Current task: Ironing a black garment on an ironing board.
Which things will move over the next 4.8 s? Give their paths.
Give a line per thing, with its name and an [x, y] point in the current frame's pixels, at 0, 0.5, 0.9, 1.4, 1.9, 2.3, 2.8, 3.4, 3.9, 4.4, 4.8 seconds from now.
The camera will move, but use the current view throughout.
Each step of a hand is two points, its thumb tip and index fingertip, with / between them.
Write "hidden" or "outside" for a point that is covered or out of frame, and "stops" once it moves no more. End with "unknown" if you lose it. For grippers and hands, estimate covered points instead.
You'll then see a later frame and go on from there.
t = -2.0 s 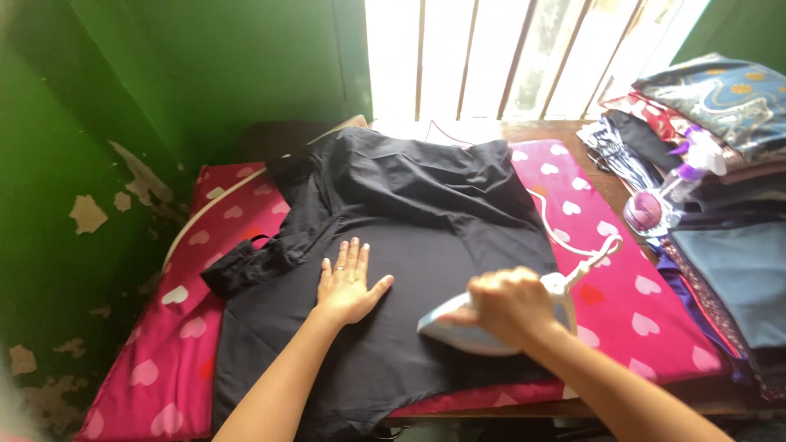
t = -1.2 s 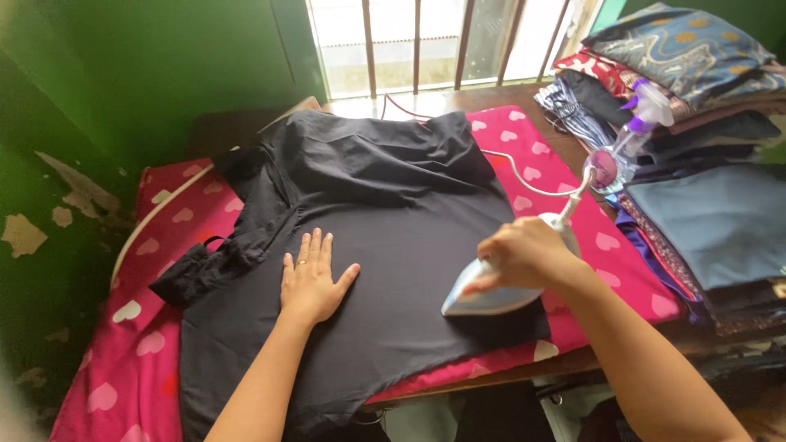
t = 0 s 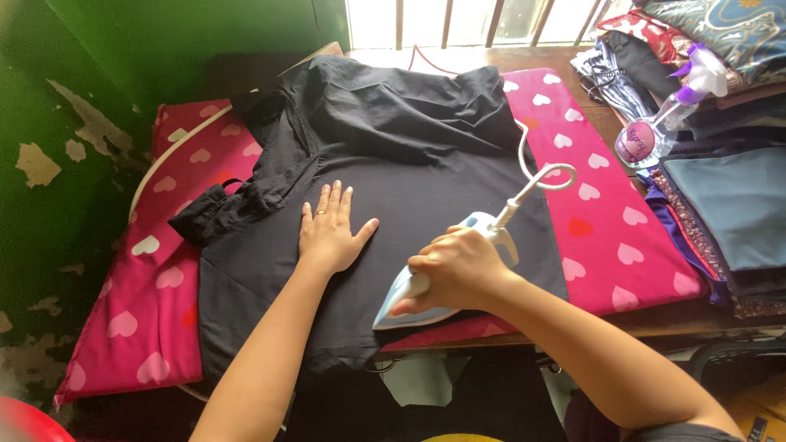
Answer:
white and blue iron: [442, 280] [518, 263] [537, 267] [557, 269] [503, 274] [431, 285] [396, 289] [339, 302] [362, 294] [456, 278] [542, 263]
right hand: [398, 317]/[426, 277] [469, 293]/[504, 265] [482, 294]/[518, 264] [498, 283]/[534, 260] [453, 290]/[489, 262] [412, 317]/[435, 278] [373, 315]/[405, 281] [354, 335]/[383, 294] [366, 323]/[396, 284] [440, 296]/[479, 267] [514, 274]/[546, 247]

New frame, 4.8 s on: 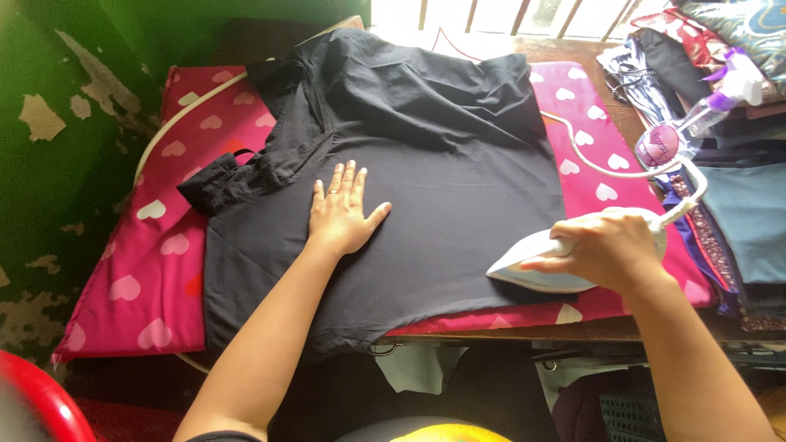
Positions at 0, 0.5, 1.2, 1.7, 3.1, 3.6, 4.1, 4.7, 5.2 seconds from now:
white and blue iron: [575, 255] [551, 242] [601, 191] [694, 231] [694, 231] [694, 231] [694, 231] [680, 213] [689, 186]
black garment: [389, 184] [389, 184] [389, 184] [389, 184] [395, 236] [404, 216] [402, 201] [407, 203] [395, 207]
left hand: [388, 206]/[360, 167] [387, 208]/[359, 170] [388, 209]/[359, 171] [295, 266]/[280, 236] [186, 413]/[151, 357] [198, 270]/[198, 206] [245, 216]/[221, 176] [227, 317]/[189, 312] [223, 330]/[197, 335]
right hand: [528, 267]/[563, 243] [482, 266]/[521, 245] [537, 163]/[586, 161] [551, 289]/[557, 249] [621, 335]/[612, 326] [614, 266]/[601, 256] [570, 226]/[580, 202] [625, 186]/[663, 172] [616, 171]/[660, 140]

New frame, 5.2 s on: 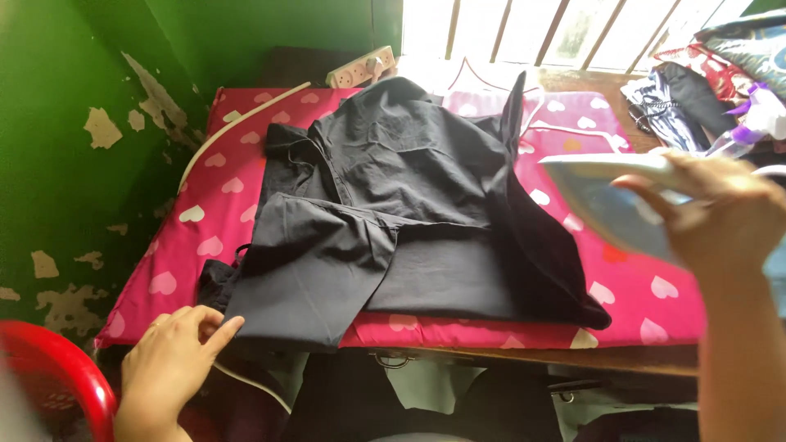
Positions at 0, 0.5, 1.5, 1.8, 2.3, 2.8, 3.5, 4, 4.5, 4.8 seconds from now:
white and blue iron: [651, 206] [585, 247] [409, 247] [369, 238] [306, 251] [240, 281] [354, 267] [275, 281] [389, 229] [422, 288]
black garment: [405, 219] [411, 211] [406, 203] [399, 198] [388, 189] [390, 196] [387, 203] [396, 198] stops
left hand: [238, 323]/[215, 326] [253, 237]/[241, 217] [229, 266]/[221, 260] [232, 274]/[225, 272] [226, 299]/[209, 280] [215, 315]/[205, 302] [180, 270]/[173, 257] [197, 254]/[189, 245] [302, 246]/[305, 219] [335, 254]/[344, 228]
right hand: [622, 191]/[668, 162] [559, 243]/[593, 210] [408, 246]/[438, 228] [382, 241]/[411, 221] [322, 246]/[358, 226] [260, 279]/[291, 250] [356, 265]/[387, 236] [256, 291]/[297, 262] [359, 220]/[400, 212] [395, 293]/[432, 270]

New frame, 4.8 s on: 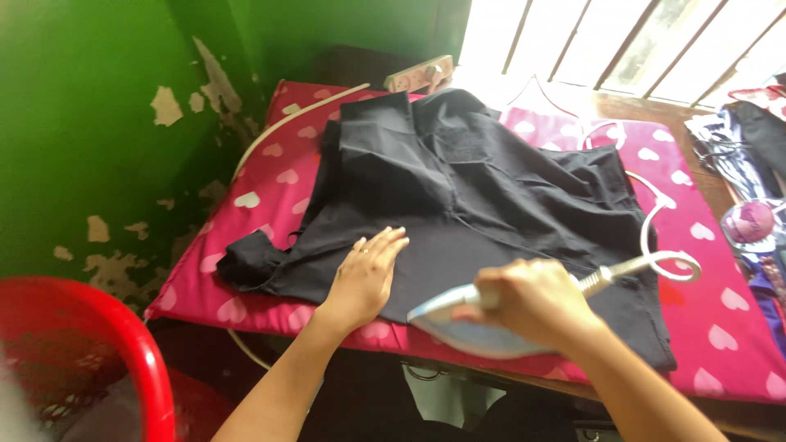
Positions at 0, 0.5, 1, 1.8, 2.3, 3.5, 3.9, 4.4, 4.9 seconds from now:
white and blue iron: [494, 314] [567, 273] [626, 291] [639, 292] [657, 342] [554, 264] stops
black garment: [467, 221] [467, 221] [467, 221] [467, 221] [467, 221] [454, 217] [455, 217] [450, 217] [446, 215]
left hand: [391, 264]/[403, 239] [455, 282]/[453, 246] [471, 298]/[458, 245] [467, 300]/[455, 247] [466, 299]/[455, 249] [454, 282]/[441, 239] stops
right hand: [455, 313]/[493, 294] [528, 257]/[566, 249] [588, 286]/[614, 264] [593, 272]/[636, 270] [603, 332]/[656, 327] [655, 371]/[665, 376] [677, 369]/[679, 365] [666, 379]/[670, 368] [690, 379]/[672, 364]

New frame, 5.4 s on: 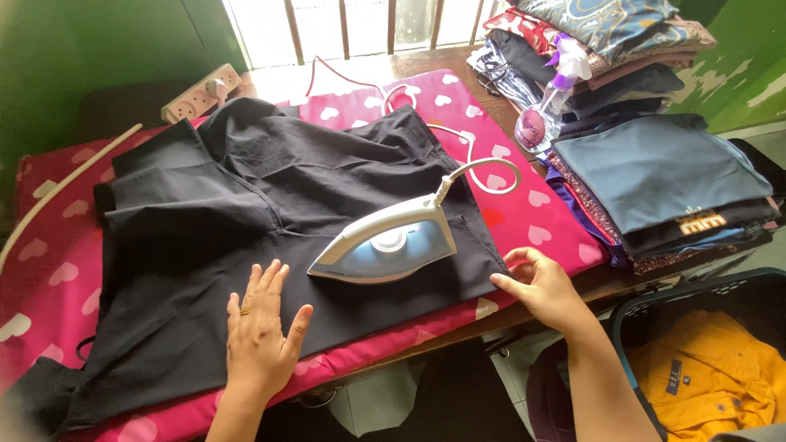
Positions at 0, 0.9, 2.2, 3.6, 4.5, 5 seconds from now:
white and blue iron: [387, 244] [378, 246] [467, 279] [292, 302] [206, 315] [196, 350]
black garment: [285, 236] [278, 241] [278, 241] [265, 242] [270, 229] [276, 236]
left hand: [309, 309]/[280, 270] [311, 312]/[282, 272] [313, 310]/[288, 273] [89, 386]/[70, 378] [97, 389]/[90, 398] [70, 394]/[80, 388]
right hand: [496, 278]/[505, 267] [333, 252]/[345, 205] [423, 310]/[451, 275] [232, 352]/[262, 303] [116, 348]/[180, 307] [94, 408]/[167, 351]

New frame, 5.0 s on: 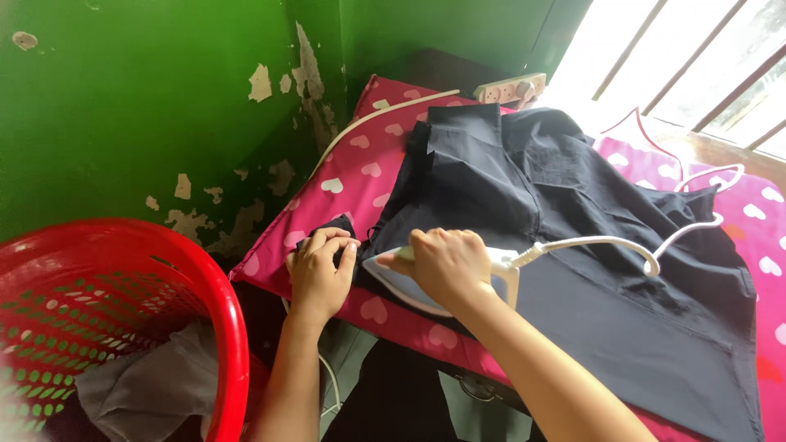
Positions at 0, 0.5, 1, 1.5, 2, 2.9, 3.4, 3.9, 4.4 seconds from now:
white and blue iron: [440, 276] [519, 312] [488, 271] [490, 243] [582, 278] [741, 350] [741, 367] [626, 301] [560, 272]
black garment: [547, 233] [529, 234] [544, 232] [539, 228] [527, 236] stops
left hand: [353, 246]/[355, 246] [364, 248]/[357, 246] [369, 245]/[359, 250] [369, 248]/[359, 250] [459, 255]/[465, 237] [512, 289]/[499, 240] [511, 289]/[498, 239] [500, 284]/[493, 242] [426, 231]/[418, 203]
right hand: [376, 268]/[426, 263] [458, 296]/[496, 278] [428, 258]/[472, 255] [438, 222]/[480, 223] [529, 239]/[568, 248] [669, 313]/[711, 315] [666, 331]/[710, 339] [567, 272]/[608, 285] [528, 268]/[540, 252]

